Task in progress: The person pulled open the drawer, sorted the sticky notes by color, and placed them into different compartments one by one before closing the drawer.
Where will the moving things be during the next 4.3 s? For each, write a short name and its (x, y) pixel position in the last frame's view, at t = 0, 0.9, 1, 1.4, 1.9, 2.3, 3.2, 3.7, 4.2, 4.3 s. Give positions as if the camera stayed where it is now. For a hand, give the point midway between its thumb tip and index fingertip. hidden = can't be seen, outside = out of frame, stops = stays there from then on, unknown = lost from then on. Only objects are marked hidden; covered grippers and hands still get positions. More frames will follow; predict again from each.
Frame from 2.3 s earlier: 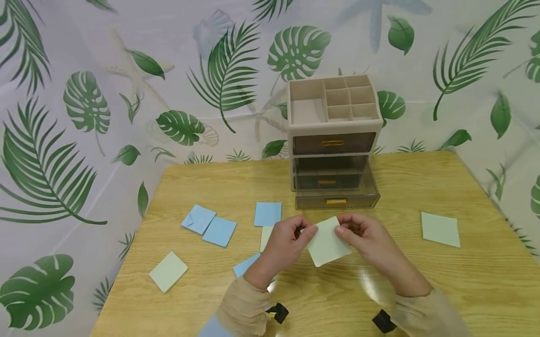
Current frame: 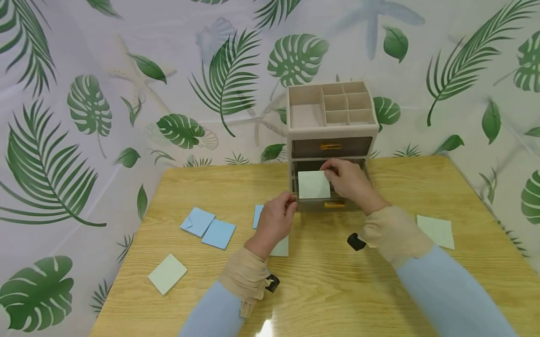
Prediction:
pale green sticky note pad: (437, 231) (437, 231) (437, 231) (437, 231) (437, 231) (437, 231) (435, 231) (423, 230) (407, 230) (407, 230)
right hand: (327, 171) (325, 180) (325, 181) (325, 184) (345, 174) (402, 194) (433, 224) (421, 223) (408, 223) (408, 221)

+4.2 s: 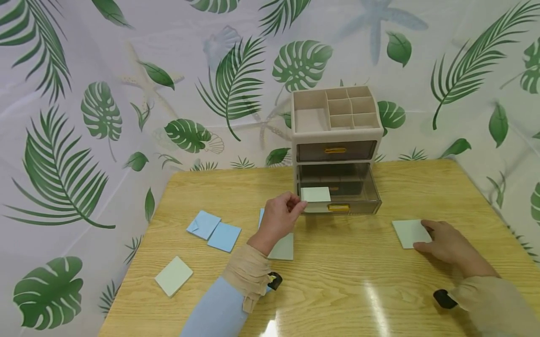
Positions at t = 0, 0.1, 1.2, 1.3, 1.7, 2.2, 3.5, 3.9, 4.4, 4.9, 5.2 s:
pale green sticky note pad: (413, 233) (412, 233) (408, 231) (409, 231) (405, 233) (378, 240) (350, 250) (346, 234) (349, 235) (345, 232) (353, 219)
left hand: (309, 202) (309, 201) (309, 201) (310, 202) (309, 202) (314, 211) (339, 239) (331, 230) (331, 241) (329, 239) (323, 232)
right hand: (414, 227) (414, 225) (410, 223) (410, 221) (400, 218) (376, 227) (352, 237) (359, 222) (362, 216) (360, 215) (368, 203)

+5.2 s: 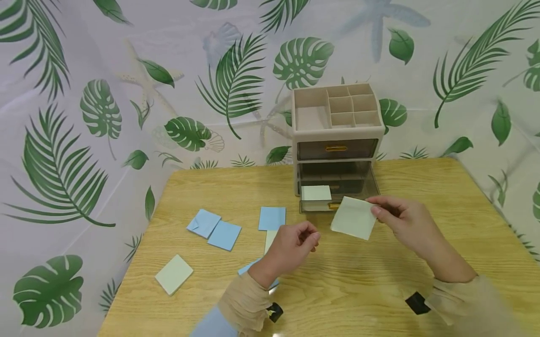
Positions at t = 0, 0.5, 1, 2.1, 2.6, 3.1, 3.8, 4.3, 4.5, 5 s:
pale green sticky note pad: (354, 218) (363, 185) (356, 181) (353, 194) stops
pale green sticky note pad: (271, 241) (271, 241) (271, 241) (271, 241) (271, 241) (271, 241) (271, 241) (280, 249) (282, 249) (288, 251)
left hand: (323, 231) (307, 203) (309, 202) (309, 201) (310, 202) (304, 207) (273, 228) (271, 236) (273, 237) (274, 240)
right hand: (369, 201) (373, 168) (364, 166) (362, 181) (360, 187) (356, 180) (304, 239) (295, 233) (294, 235) (300, 236)

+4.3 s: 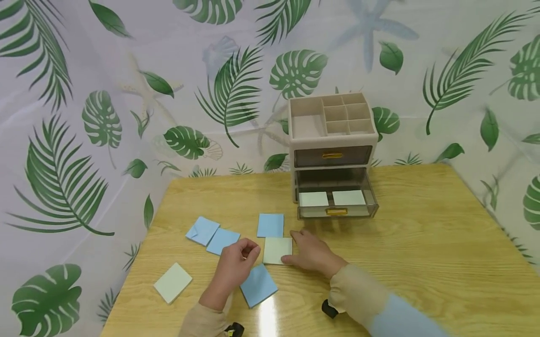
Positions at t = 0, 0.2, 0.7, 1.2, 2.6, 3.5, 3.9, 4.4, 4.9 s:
pale green sticky note pad: (278, 251) (279, 250) (284, 252) (294, 248) (295, 257) (291, 256) (294, 253) (293, 245) (303, 223)
left hand: (269, 242) (271, 243) (272, 246) (280, 244) (297, 260) (289, 265) (291, 262) (292, 254) (300, 236)
right hand: (293, 238) (292, 241) (298, 241) (307, 239) (308, 248) (306, 248) (309, 245) (309, 228) (314, 205)

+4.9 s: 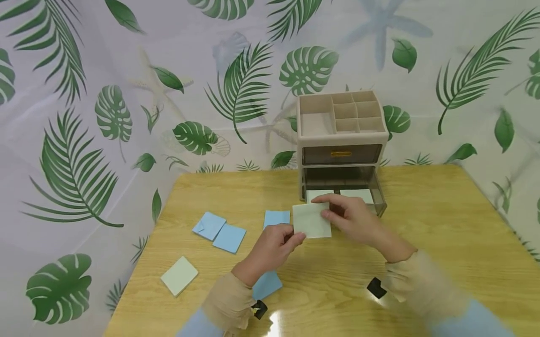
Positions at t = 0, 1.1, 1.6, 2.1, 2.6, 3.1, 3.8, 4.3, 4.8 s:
pale green sticky note pad: (311, 221) (326, 186) (322, 193) (322, 197) stops
pale green sticky note pad: (180, 275) (180, 275) (180, 275) (180, 275) (180, 275) (180, 275) (180, 275) (180, 275) (189, 270)
left hand: (307, 234) (313, 206) (313, 206) (313, 206) (313, 206) (308, 213) (276, 234) (226, 247) (205, 260)
right hand: (322, 203) (334, 173) (332, 182) (331, 186) (332, 186) (354, 178) (384, 202) stops

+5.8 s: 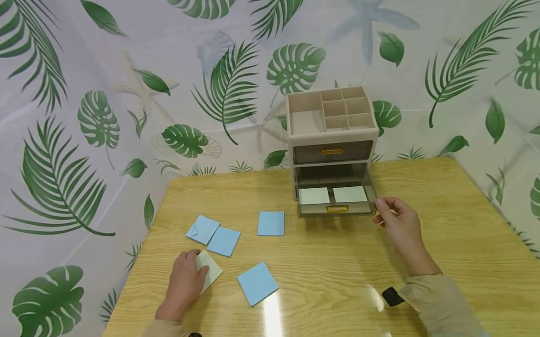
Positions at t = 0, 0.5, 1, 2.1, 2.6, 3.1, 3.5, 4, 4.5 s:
pale green sticky note pad: (205, 271) (218, 261) (237, 245) (324, 191) (340, 185) (345, 184) (350, 187) (359, 192) (363, 192)
left hand: (218, 251) (231, 244) (248, 232) (314, 180) (328, 172) (335, 173) (343, 180) (351, 185) (356, 190)

